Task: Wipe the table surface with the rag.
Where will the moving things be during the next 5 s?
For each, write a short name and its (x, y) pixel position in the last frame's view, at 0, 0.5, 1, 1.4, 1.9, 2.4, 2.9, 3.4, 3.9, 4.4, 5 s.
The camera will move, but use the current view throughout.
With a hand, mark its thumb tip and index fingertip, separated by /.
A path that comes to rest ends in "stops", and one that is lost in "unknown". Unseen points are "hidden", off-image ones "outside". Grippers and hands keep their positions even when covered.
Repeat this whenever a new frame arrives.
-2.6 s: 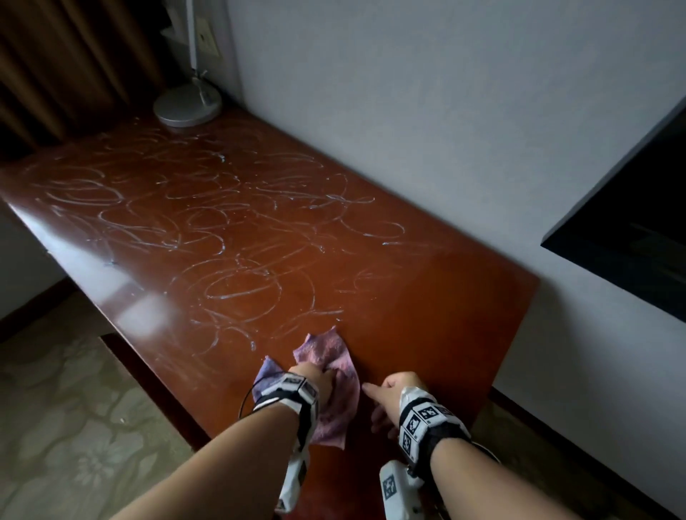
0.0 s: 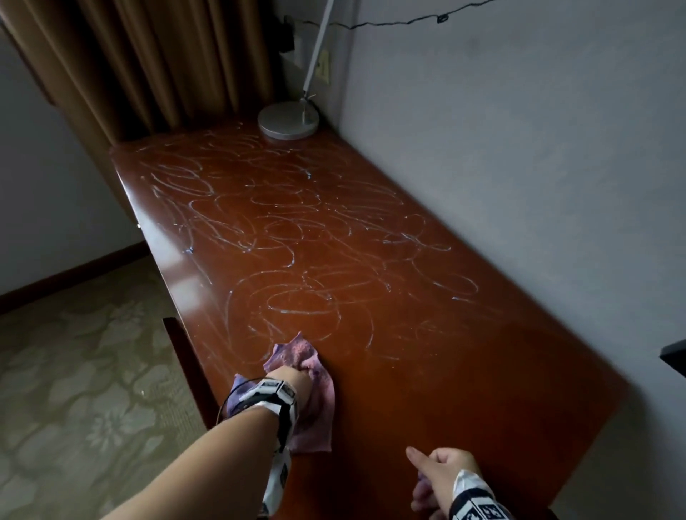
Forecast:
pink and purple rag: hidden hidden (293, 403) (299, 374) (363, 346) (358, 339) (419, 352) (436, 339) (466, 321) (475, 311) (460, 309)
right hand: (405, 455)/(422, 485) (405, 455)/(419, 482) (403, 447)/(416, 471) (377, 391)/(387, 412) (383, 392)/(391, 409) (363, 355)/(371, 342) (417, 354)/(428, 348) (438, 334)/(452, 332) (476, 314)/(487, 299) (477, 303)/(502, 299) (460, 304)/(472, 311)

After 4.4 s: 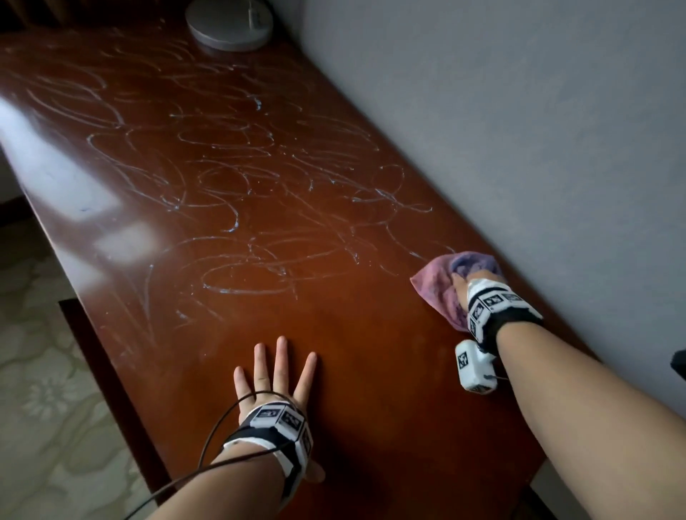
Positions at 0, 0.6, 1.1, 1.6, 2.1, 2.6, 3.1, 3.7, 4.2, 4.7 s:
pink and purple rag: (453, 282) (437, 280) (423, 275) (440, 279) (464, 286) (451, 260) (426, 240) (400, 297) (377, 319) (332, 317)
left hand: (320, 480)/(306, 354) (323, 482)/(305, 352) (323, 483)/(305, 352) (323, 483)/(304, 353) (323, 482)/(304, 352) (323, 482)/(306, 352) (321, 479)/(306, 353) (319, 477)/(307, 352) (303, 432)/(309, 349) (298, 411)/(311, 351)
right hand: (457, 274)/(484, 269) (438, 276)/(449, 282) (428, 266)/(447, 271) (442, 270)/(463, 270) (467, 277)/(481, 284) (447, 249)/(457, 256) (422, 234)/(439, 239) (396, 284)/(420, 295) (372, 307)/(398, 313) (325, 303)/(355, 303)

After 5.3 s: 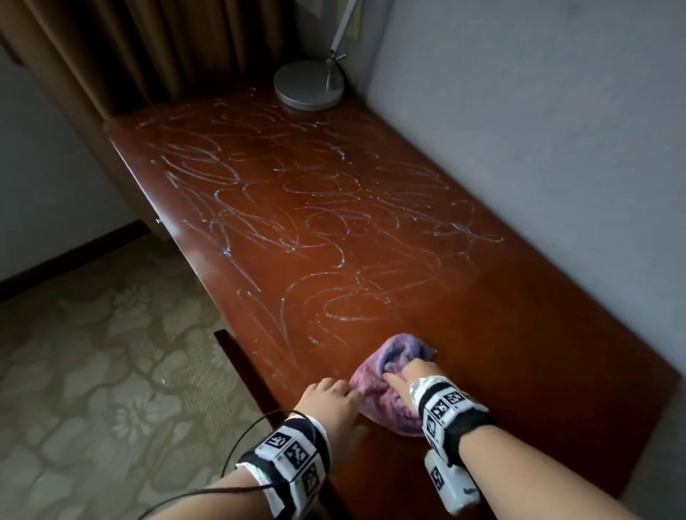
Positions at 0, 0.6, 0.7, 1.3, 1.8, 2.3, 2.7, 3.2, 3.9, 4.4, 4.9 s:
pink and purple rag: (391, 382) (335, 393) (340, 395) (316, 363) (309, 375) (322, 374) (330, 384) (345, 373) (352, 357) (376, 334) (395, 329)
left hand: (367, 423)/(363, 389) (353, 438)/(358, 399) (357, 425)/(360, 385) (328, 355)/(323, 341) (323, 380)/(322, 355) (345, 372)/(336, 350) (342, 384)/(344, 355) (355, 372)/(347, 344) (354, 358)/(359, 337) (379, 335)/(385, 316) (395, 333)/(402, 315)
right hand: (383, 376)/(408, 376) (356, 400)/(361, 418) (378, 439)/(391, 454) (385, 477)/(405, 485) (386, 479)/(406, 487) (392, 481)/(409, 492) (392, 481)/(409, 490) (396, 480)/(411, 470) (397, 441)/(415, 449) (389, 413)/(405, 425) (389, 412)/(405, 424)

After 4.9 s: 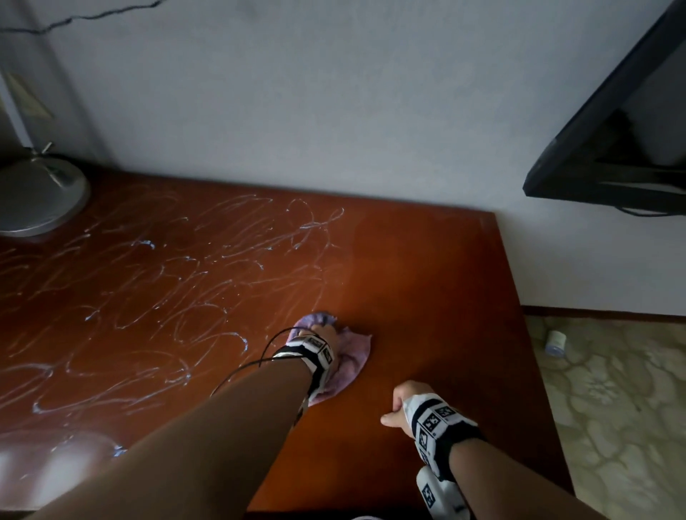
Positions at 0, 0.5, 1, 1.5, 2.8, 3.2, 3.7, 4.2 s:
pink and purple rag: (333, 352) (332, 340) (339, 328) (342, 324) (345, 289) (346, 284) (351, 258) (348, 238)
left hand: (336, 357)/(328, 335) (330, 346)/(322, 323) (340, 333)/(329, 308) (342, 330)/(331, 307) (350, 293)/(333, 273) (353, 289)/(338, 270) (359, 263)/(343, 245) (364, 241)/(355, 229)
right hand: (382, 415)/(397, 408) (378, 369)/(401, 367) (380, 368)/(399, 365) (383, 333)/(399, 341) (395, 322)/(408, 263) stops

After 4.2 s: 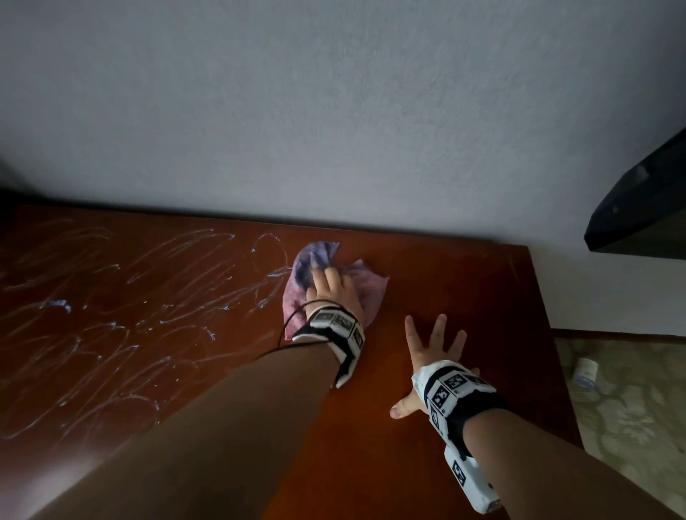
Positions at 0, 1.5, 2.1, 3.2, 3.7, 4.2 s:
pink and purple rag: (332, 289) (330, 291) (298, 311) (292, 327) (278, 351) (270, 380)
left hand: (353, 294)/(342, 275) (349, 326)/(343, 267) (322, 342)/(305, 285) (313, 362)/(299, 301) (304, 388)/(285, 322) (296, 431)/(276, 354)
right hand: (391, 417)/(408, 319) (387, 417)/(406, 315) (381, 421)/(406, 310) (386, 419)/(405, 308) (387, 420)/(406, 308) (390, 396)/(403, 308)

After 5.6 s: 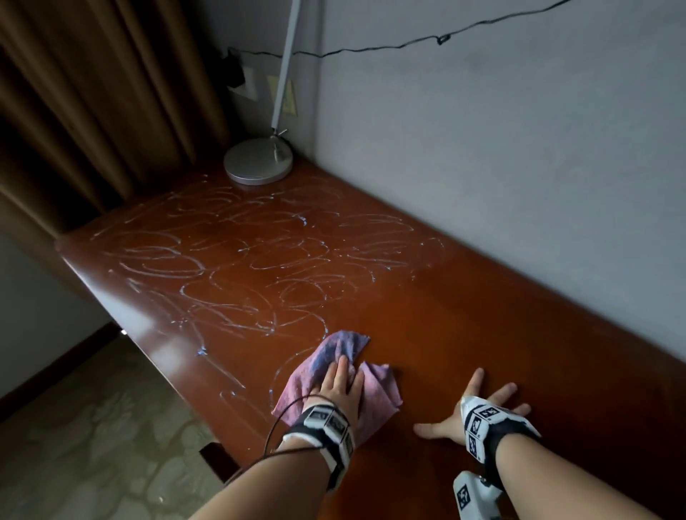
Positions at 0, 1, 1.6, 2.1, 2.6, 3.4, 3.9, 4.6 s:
pink and purple rag: (341, 384) (272, 405) (269, 399) (295, 395) (312, 372) (327, 344) (330, 347) (350, 323)
left hand: (355, 423)/(363, 366) (281, 450)/(291, 380) (278, 443)/(285, 373) (302, 441)/(309, 375) (322, 416)/(330, 353) (329, 385)/(342, 328) (330, 385)/(344, 332) (344, 358)/(370, 312)
right hand: (406, 426)/(485, 369) (356, 468)/(422, 379) (357, 467)/(422, 378) (356, 467)/(422, 377) (358, 465)/(421, 378) (360, 466)/(420, 379) (360, 464)/(420, 380) (374, 397)/(445, 351)

